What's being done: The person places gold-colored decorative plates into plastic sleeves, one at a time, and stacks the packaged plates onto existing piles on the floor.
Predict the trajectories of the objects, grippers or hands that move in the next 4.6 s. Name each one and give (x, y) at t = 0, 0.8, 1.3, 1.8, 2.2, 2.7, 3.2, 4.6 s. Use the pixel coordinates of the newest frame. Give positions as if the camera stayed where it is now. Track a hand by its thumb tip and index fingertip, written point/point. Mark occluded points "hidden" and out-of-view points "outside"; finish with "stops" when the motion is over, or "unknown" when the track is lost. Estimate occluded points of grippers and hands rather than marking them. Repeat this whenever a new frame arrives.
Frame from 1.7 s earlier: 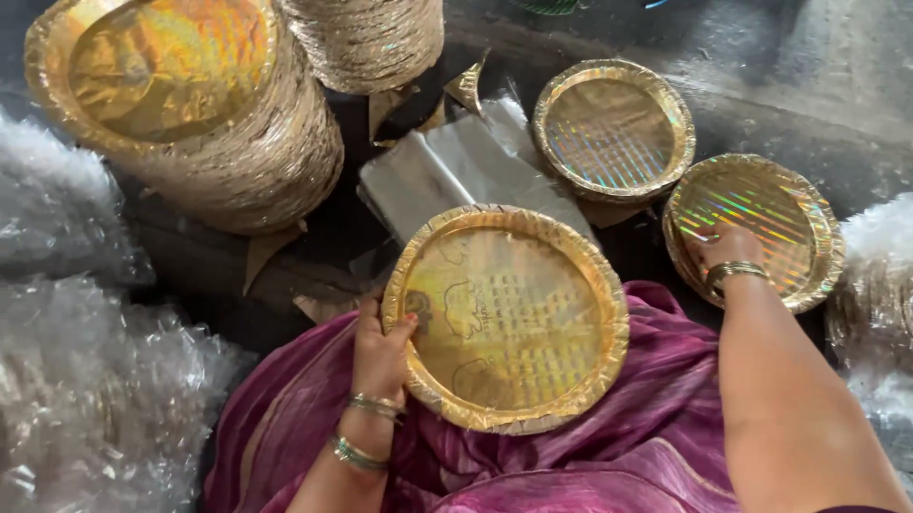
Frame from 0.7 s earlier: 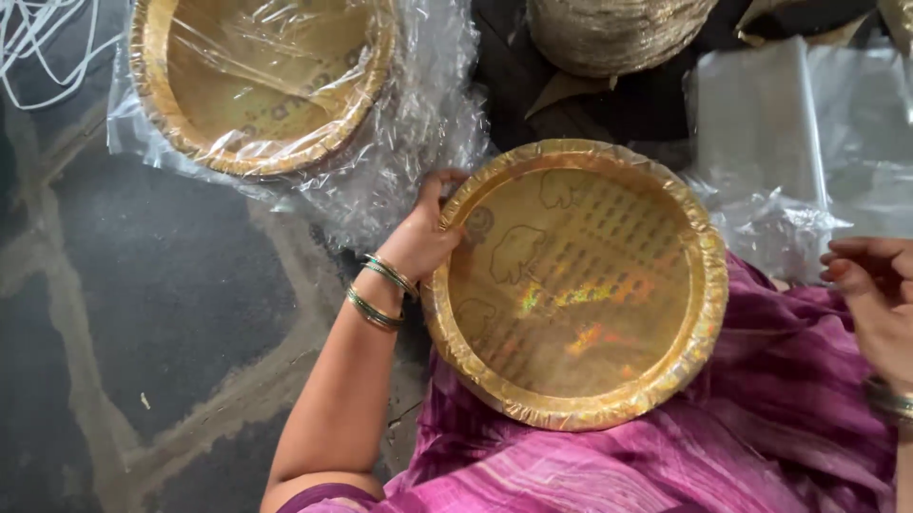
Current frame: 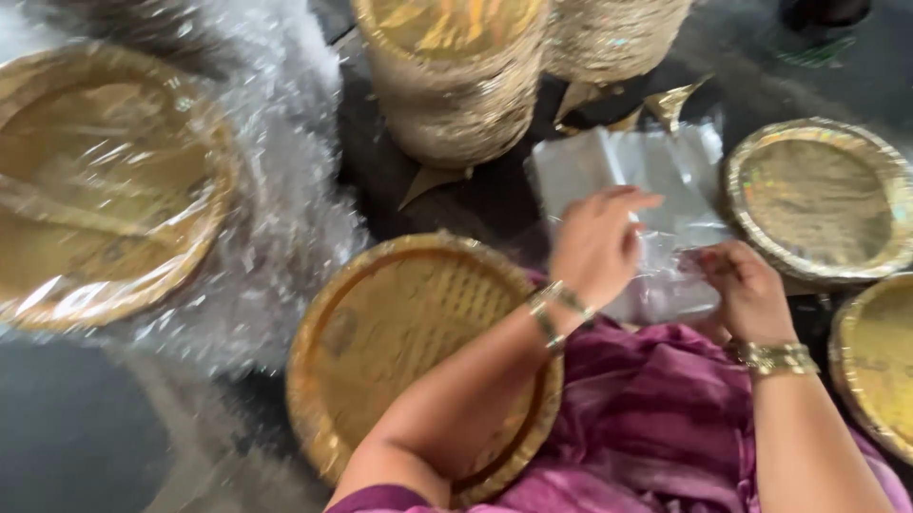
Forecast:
clear plastic sleeve: (642, 228) (718, 213) (734, 246) (719, 267) (732, 295) (749, 290) (727, 276) (452, 195)
left hand: (640, 227)/(650, 199) (683, 281)/(667, 207) (686, 272)/(687, 274) (683, 263)/(680, 242) (737, 295)/(734, 287) (689, 295)/(693, 287) (676, 263)/(673, 251) (351, 278)/(335, 242)
right hand: (708, 266)/(701, 259) (794, 240)/(767, 221) (741, 297)/(877, 220) (783, 274)/(809, 243) (775, 288)/(778, 288) (805, 304)/(864, 294) (762, 294)/(812, 264) (563, 256)/(569, 246)

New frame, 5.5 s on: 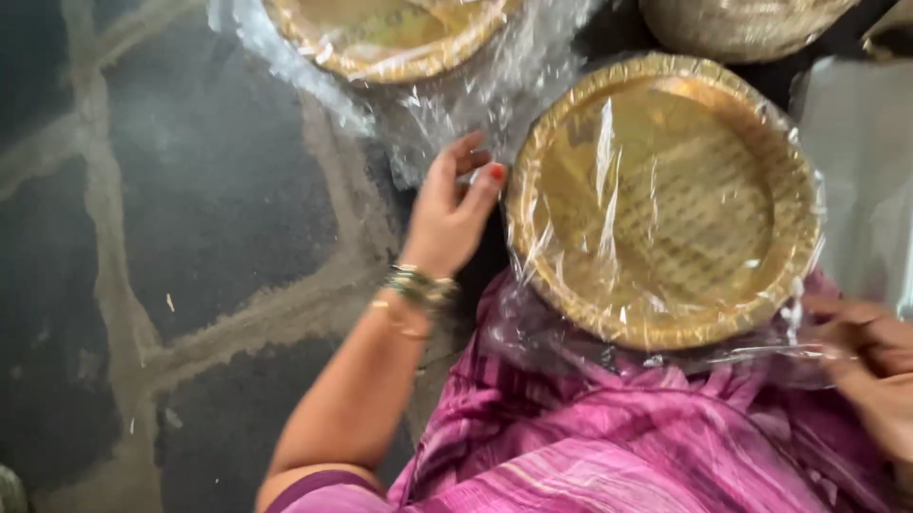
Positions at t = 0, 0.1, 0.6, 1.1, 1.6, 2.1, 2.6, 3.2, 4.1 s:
gold plate with elephant print: (663, 202) (651, 202) outside outside outside stops
clear plastic sleeve: (659, 235) (638, 229) outside outside (392, 7) stops
gold plate with orange sheen: outside outside outside outside outside outside outside (900, 411) (878, 375)
left hand: (504, 180)/(504, 159) (528, 188)/(512, 173) (336, 53)/(268, 32) (507, 76)/(503, 38) outside outside outside (746, 302)/(773, 238) (758, 265)/(784, 243)
right hand: (861, 348)/(851, 325) (777, 337)/(763, 304) (798, 313)/(808, 294) (854, 318)/(856, 286) (831, 330)/(829, 316) (843, 326)/(836, 306) outside outside outside

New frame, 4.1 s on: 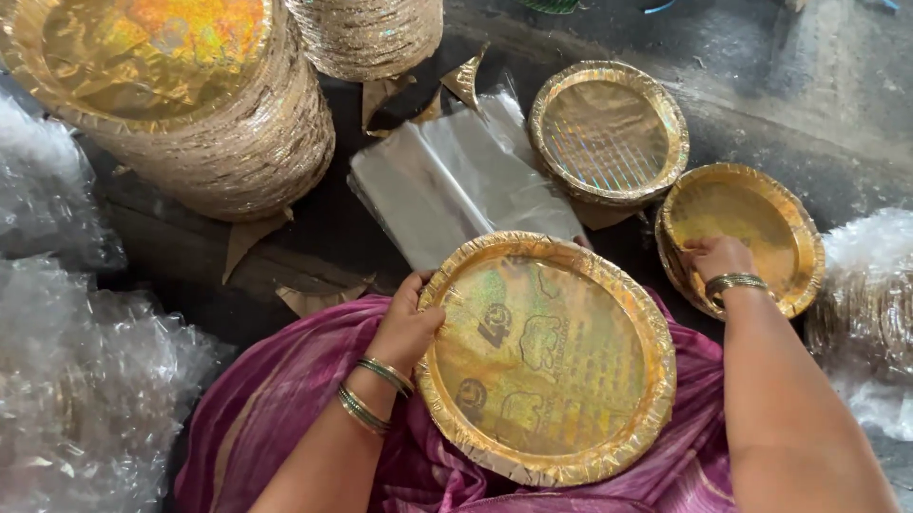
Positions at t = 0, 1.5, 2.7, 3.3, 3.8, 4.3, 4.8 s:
gold plate printed GOLD: (745, 237) (295, 446) stops
clear plastic sleeve: (459, 185) (459, 185) (423, 199) (459, 201) (450, 200) (445, 218) (454, 250)
left hand: (443, 309)/(446, 277) (155, 438)/(126, 387) (435, 241)/(459, 192) (420, 213)/(426, 191) (422, 215)/(427, 197) (435, 231)/(456, 196) (462, 235)/(468, 222)
right hand: (688, 255)/(689, 244) (549, 283)/(542, 265) (506, 242)/(491, 247) (484, 255)/(484, 252) (454, 285)/(450, 262) (508, 234)/(500, 237) (502, 243)/(499, 214)

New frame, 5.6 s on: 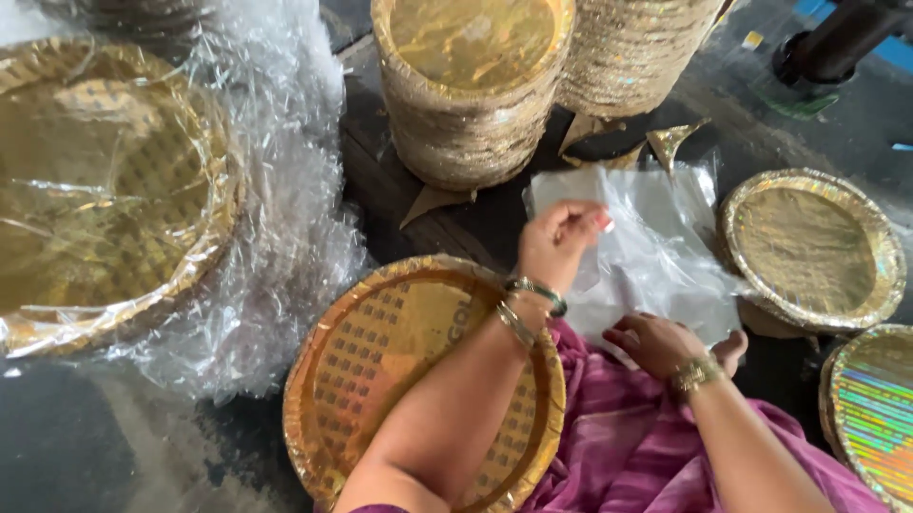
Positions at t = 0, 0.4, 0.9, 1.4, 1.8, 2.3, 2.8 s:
clear plastic sleeve: (656, 256) (637, 264) (653, 270) (663, 277) (778, 341) (738, 336) (460, 224)
left hand: (602, 216)/(604, 208) (661, 269)/(654, 277) (656, 288)/(639, 280) (649, 276)/(660, 260) (670, 258)/(676, 215) (506, 231)/(509, 233) (364, 252)/(397, 229)
right hand: (612, 337)/(622, 333) (677, 281)/(681, 279) (686, 282)/(711, 269) (700, 303)/(710, 279) (792, 335)/(766, 289) (831, 327)/(807, 293) (581, 270)/(560, 244)

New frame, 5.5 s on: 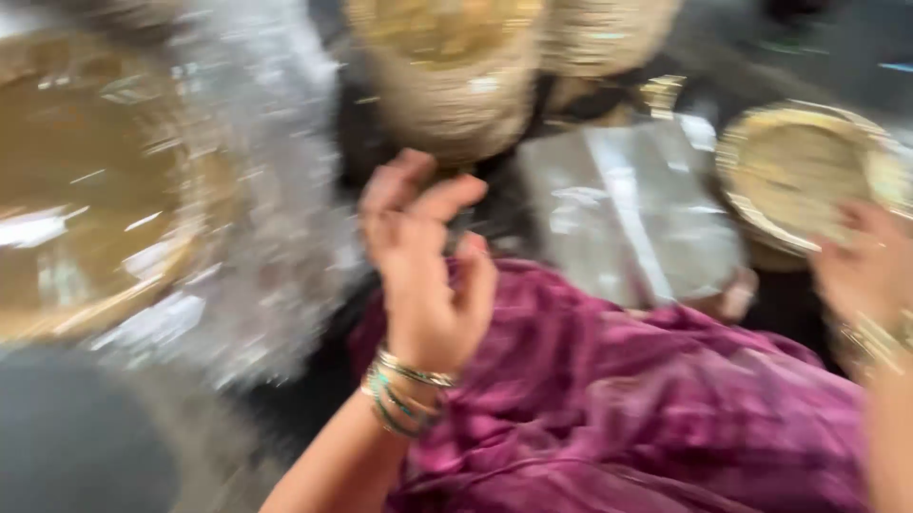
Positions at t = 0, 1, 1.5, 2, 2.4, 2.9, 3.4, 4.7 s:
pale gold holographic plate: (813, 178) (795, 186) (687, 289) (675, 291) (704, 278) hidden hidden hidden
striped holographic gold plate: outside outside outside outside (696, 302) (456, 376) (465, 402) (465, 402)
clear plastic sleeve: (628, 214) (628, 214) (628, 214) (628, 214) (628, 214) (628, 214) (676, 226) (838, 315)
left hand: (461, 241)/(458, 189) (590, 257)/(603, 255) (574, 273)/(576, 245) (578, 265)/(577, 242) (585, 257)/(588, 251) (356, 336)/(350, 300) (649, 231)/(656, 213) (804, 301)/(820, 286)

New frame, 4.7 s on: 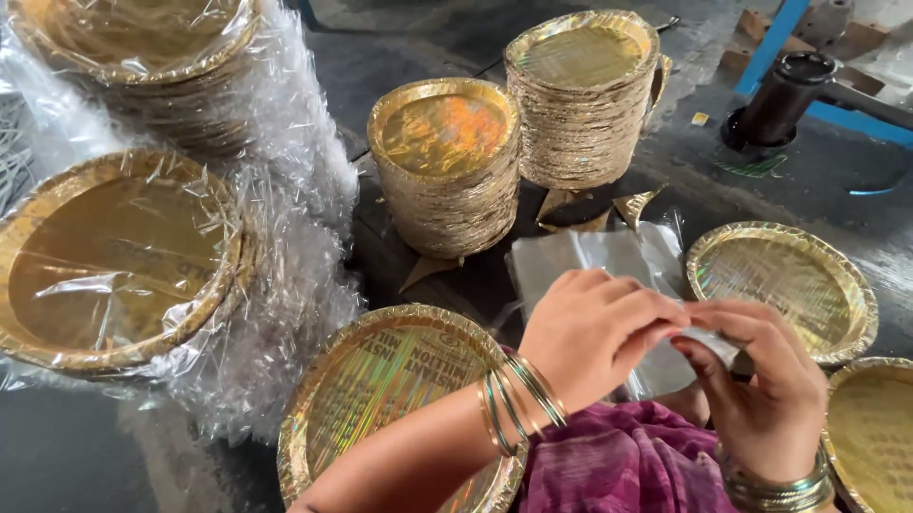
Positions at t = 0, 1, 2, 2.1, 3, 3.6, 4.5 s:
striped holographic gold plate: (404, 425) (404, 425) (404, 425) (404, 425) (404, 425) (404, 425) (418, 333)
clear plastic sleeve: (671, 335) (651, 322) (651, 325) (649, 319) (524, 295) (397, 229) (378, 350)
left hand: (666, 329)/(674, 316) (626, 298)/(625, 296) (623, 288)/(607, 280) (628, 286)/(629, 271) (496, 306)/(501, 301) (355, 247)/(354, 207) (336, 367)/(331, 341)
right hand: (687, 338)/(701, 316) (679, 339)/(682, 323) (692, 327)/(710, 286) (693, 322)/(711, 298) (658, 315)/(640, 294) (544, 253)/(509, 205) (570, 404)/(545, 363)

